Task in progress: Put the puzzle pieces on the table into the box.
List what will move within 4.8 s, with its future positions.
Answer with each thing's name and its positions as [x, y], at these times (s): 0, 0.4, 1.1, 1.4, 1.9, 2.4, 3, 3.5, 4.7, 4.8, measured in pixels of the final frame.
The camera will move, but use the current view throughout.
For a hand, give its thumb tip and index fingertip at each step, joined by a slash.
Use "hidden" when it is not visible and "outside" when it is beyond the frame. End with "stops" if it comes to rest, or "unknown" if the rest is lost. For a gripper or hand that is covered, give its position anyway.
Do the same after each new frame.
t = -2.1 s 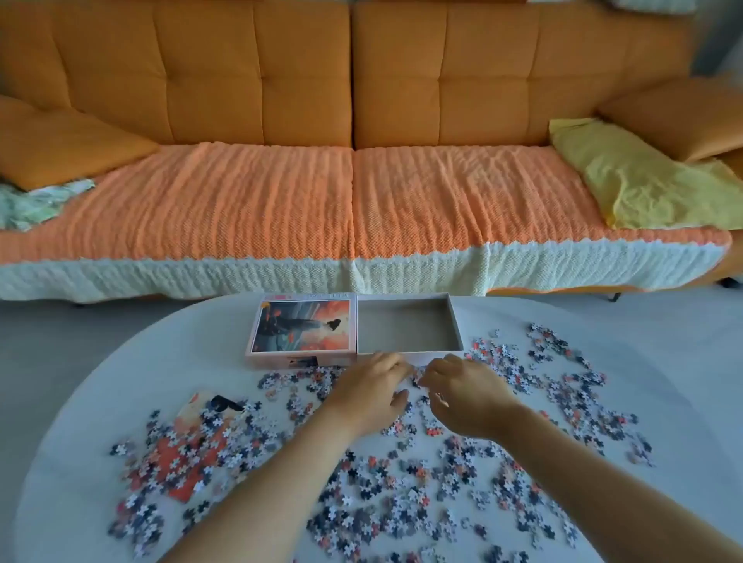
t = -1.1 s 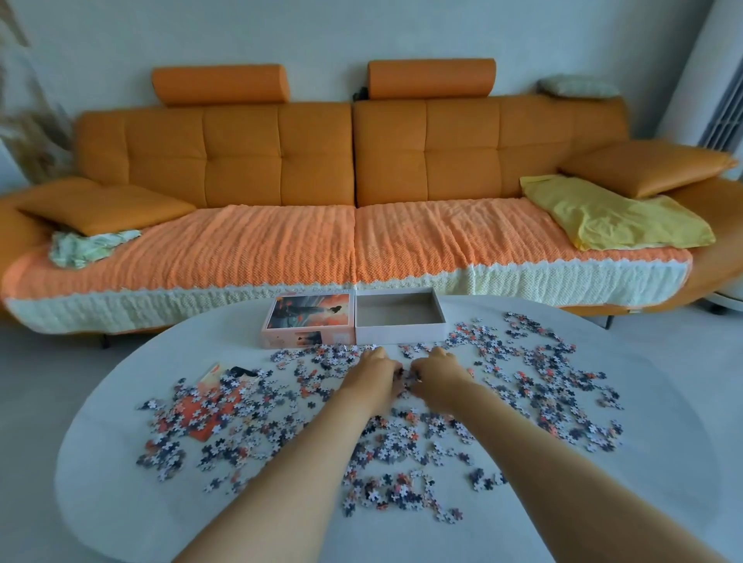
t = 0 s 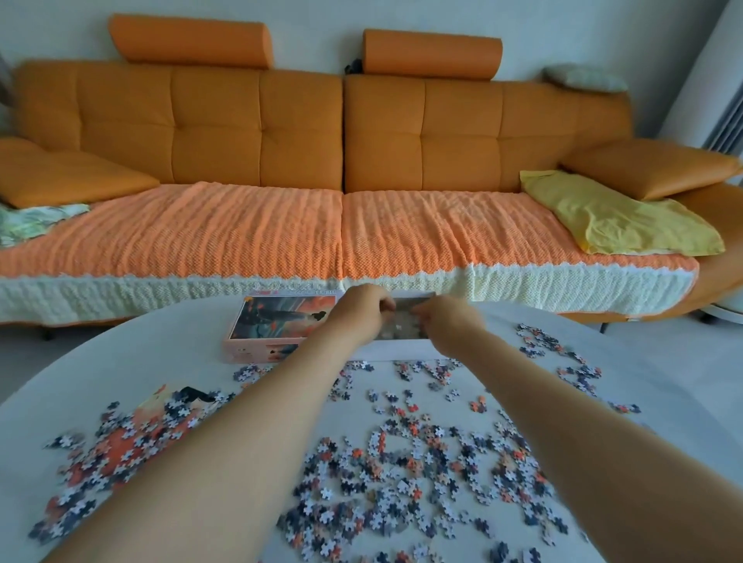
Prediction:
open white puzzle box tray: [402, 323] [402, 323] [402, 323] [402, 323] [402, 323] [402, 323] [401, 325] [409, 329] [407, 367] [407, 367]
handful of puzzle pieces: hidden hidden [410, 399] [405, 402] [396, 399] [395, 324] hidden hidden hidden hidden
left hand: [380, 313]/[395, 310] [377, 341]/[388, 340] [412, 419]/[398, 373] [410, 430]/[398, 370] [390, 407]/[400, 399] [390, 329]/[395, 324] [388, 330]/[388, 304] [447, 381]/[453, 369] [402, 396]/[419, 371] [397, 410]/[413, 383]
right hand: [426, 313]/[403, 310] [420, 341]/[400, 349] [435, 391]/[426, 377] [415, 414]/[421, 369] [399, 412]/[401, 401] [416, 330]/[411, 328] [464, 329]/[444, 335] [480, 373]/[470, 343] [460, 396]/[431, 376] [462, 407]/[433, 386]

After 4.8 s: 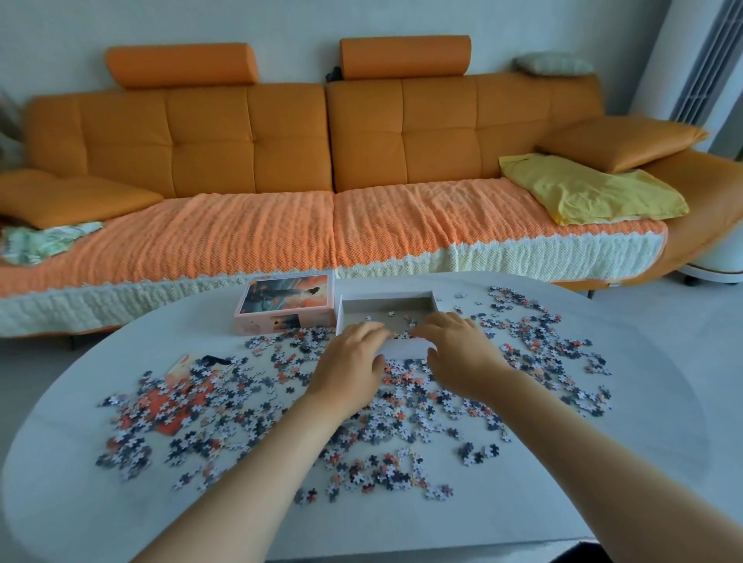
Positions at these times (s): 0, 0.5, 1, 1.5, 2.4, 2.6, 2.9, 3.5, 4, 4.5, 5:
handful of puzzle pieces: [404, 374] [391, 385] [384, 376] [382, 311] hidden hidden hidden hidden hidden hidden hidden
handful of puzzle pieces: hidden hidden hidden hidden [386, 387] [387, 386] [389, 390] [378, 386] [376, 381] [375, 315] hidden
left hand: [379, 351]/[392, 330] [391, 389]/[393, 359] [371, 382]/[381, 372] [367, 311]/[374, 301] [383, 384]/[389, 360] [385, 388]/[388, 368] [391, 406]/[392, 367] [375, 392]/[379, 370] [366, 387]/[372, 380] [361, 317]/[363, 306] [357, 336]/[360, 330]
right hand: [432, 345]/[409, 332] [410, 395]/[386, 368] [393, 387]/[385, 380] [401, 313]/[393, 308] [398, 374]/[374, 369] [404, 374]/[384, 372] [409, 385]/[387, 367] [380, 398]/[377, 369] [383, 390]/[377, 377] [394, 314]/[391, 306] [387, 334]/[375, 333]

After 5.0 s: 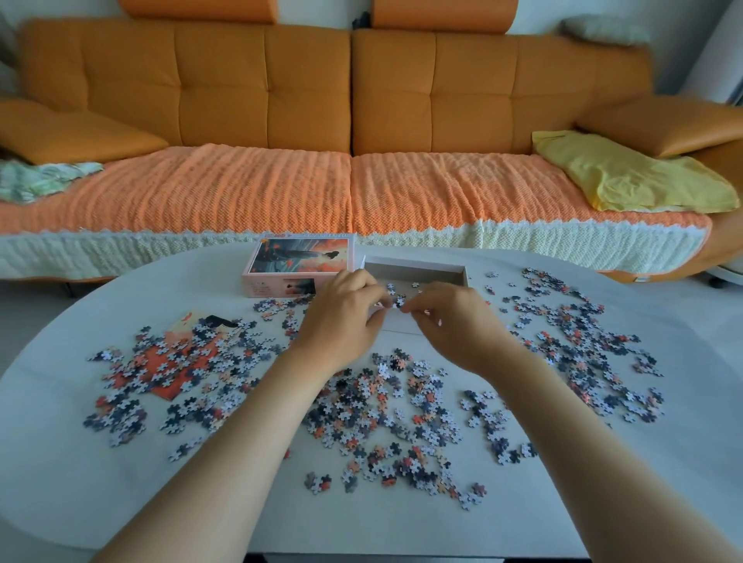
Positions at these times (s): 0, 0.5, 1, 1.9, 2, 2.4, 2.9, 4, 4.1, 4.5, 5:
handful of puzzle pieces: [395, 366] [395, 366] [386, 368] [403, 286] [405, 293] hidden hidden hidden hidden hidden hidden
handful of puzzle pieces: hidden hidden hidden hidden hidden [386, 381] [386, 381] [366, 369] [369, 367] [373, 361] [397, 283]
left hand: [383, 309]/[387, 302] [390, 381]/[388, 343] [383, 377]/[386, 348] [392, 288]/[393, 283] [387, 280]/[393, 274] [379, 290]/[391, 277] [366, 348]/[366, 319] [361, 379]/[367, 341] [361, 373]/[370, 351] [364, 366]/[372, 354] [386, 282]/[393, 275]
right hand: [419, 309]/[404, 307] [404, 367]/[388, 344] [390, 385]/[391, 352] [415, 290]/[416, 287] [422, 281]/[419, 277] [425, 296]/[415, 289] [401, 342]/[387, 341] [364, 389]/[375, 357] [370, 382]/[373, 354] [385, 366]/[376, 365] [406, 284]/[399, 277]

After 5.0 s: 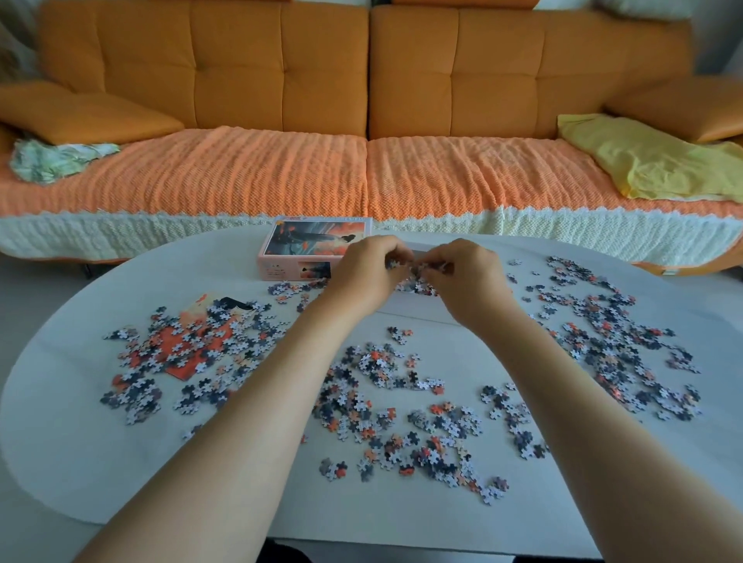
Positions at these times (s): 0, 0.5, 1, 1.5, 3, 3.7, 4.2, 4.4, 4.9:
handful of puzzle pieces: hidden hidden hidden [281, 340] [371, 348] [418, 290] hidden hidden hidden
left hand: [405, 267]/[413, 259] [398, 301]/[408, 283] [331, 312]/[332, 275] [294, 365]/[274, 303] [365, 357]/[374, 348] [417, 284]/[421, 270] [406, 352]/[405, 338] [408, 392]/[407, 332] [394, 399]/[389, 331]
right hand: [427, 269]/[419, 262] [425, 299]/[415, 293] [364, 317]/[345, 298] [290, 318]/[299, 301] [377, 359]/[369, 348] [424, 289]/[403, 271] [417, 374]/[409, 345] [407, 417]/[410, 338] [413, 404]/[422, 346]

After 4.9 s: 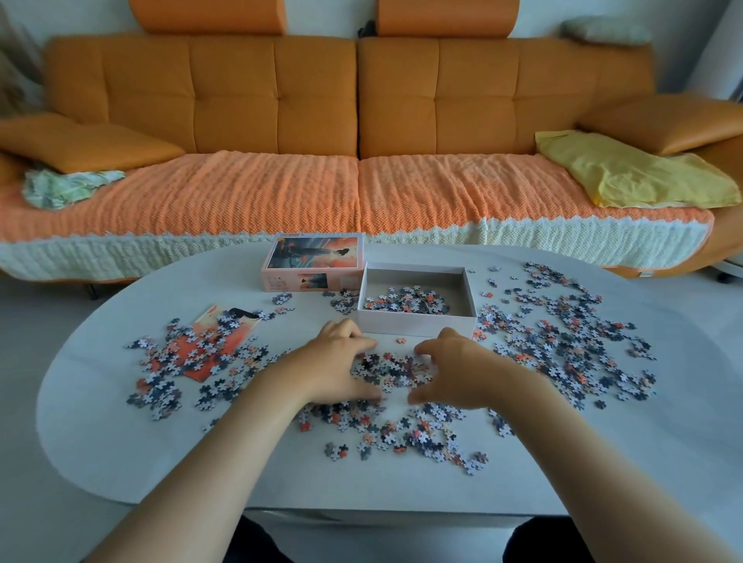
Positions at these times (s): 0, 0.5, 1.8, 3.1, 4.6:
handful of puzzle pieces: [394, 369] [389, 363] [404, 298] hidden hidden
left hand: [387, 390]/[382, 332] [389, 381]/[395, 346] [396, 293]/[402, 289] [395, 327]/[398, 303] [428, 316]/[452, 289]
right hand: [404, 392]/[411, 343] [383, 381]/[395, 362] [413, 286]/[401, 295] [395, 322]/[398, 304] [477, 334]/[473, 298]

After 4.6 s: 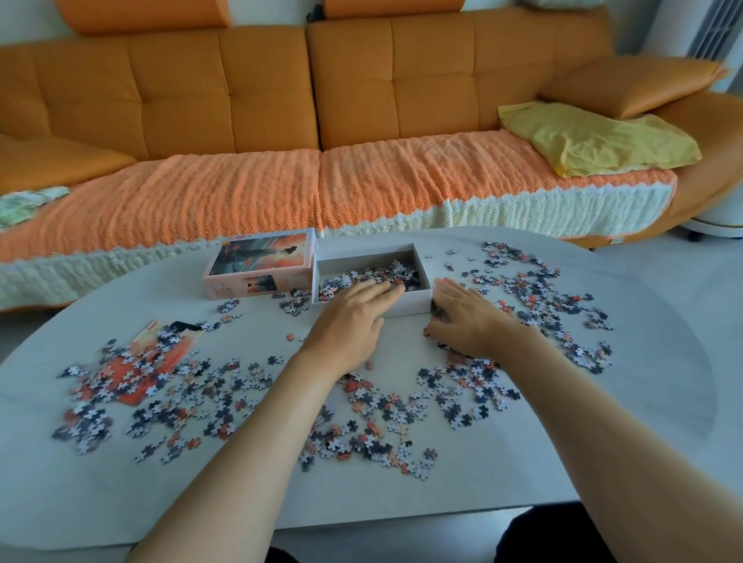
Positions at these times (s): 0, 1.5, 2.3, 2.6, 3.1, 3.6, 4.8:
handful of puzzle pieces: hidden [411, 355] [375, 351] [373, 342] [365, 277] [370, 279] hidden
handful of puzzle pieces: hidden hidden hidden hidden [364, 354] [364, 354] [378, 346]
left hand: [377, 310]/[399, 279] [430, 467]/[402, 340] [375, 368]/[370, 320] [362, 347]/[368, 334] [346, 283]/[349, 276] [353, 290]/[354, 276] [379, 359]/[381, 331]
right hand: [429, 323]/[426, 285] [418, 360]/[428, 322] [382, 370]/[377, 326] [380, 349]/[367, 339] [382, 274]/[375, 260] [393, 271]/[373, 261] [374, 361]/[383, 329]

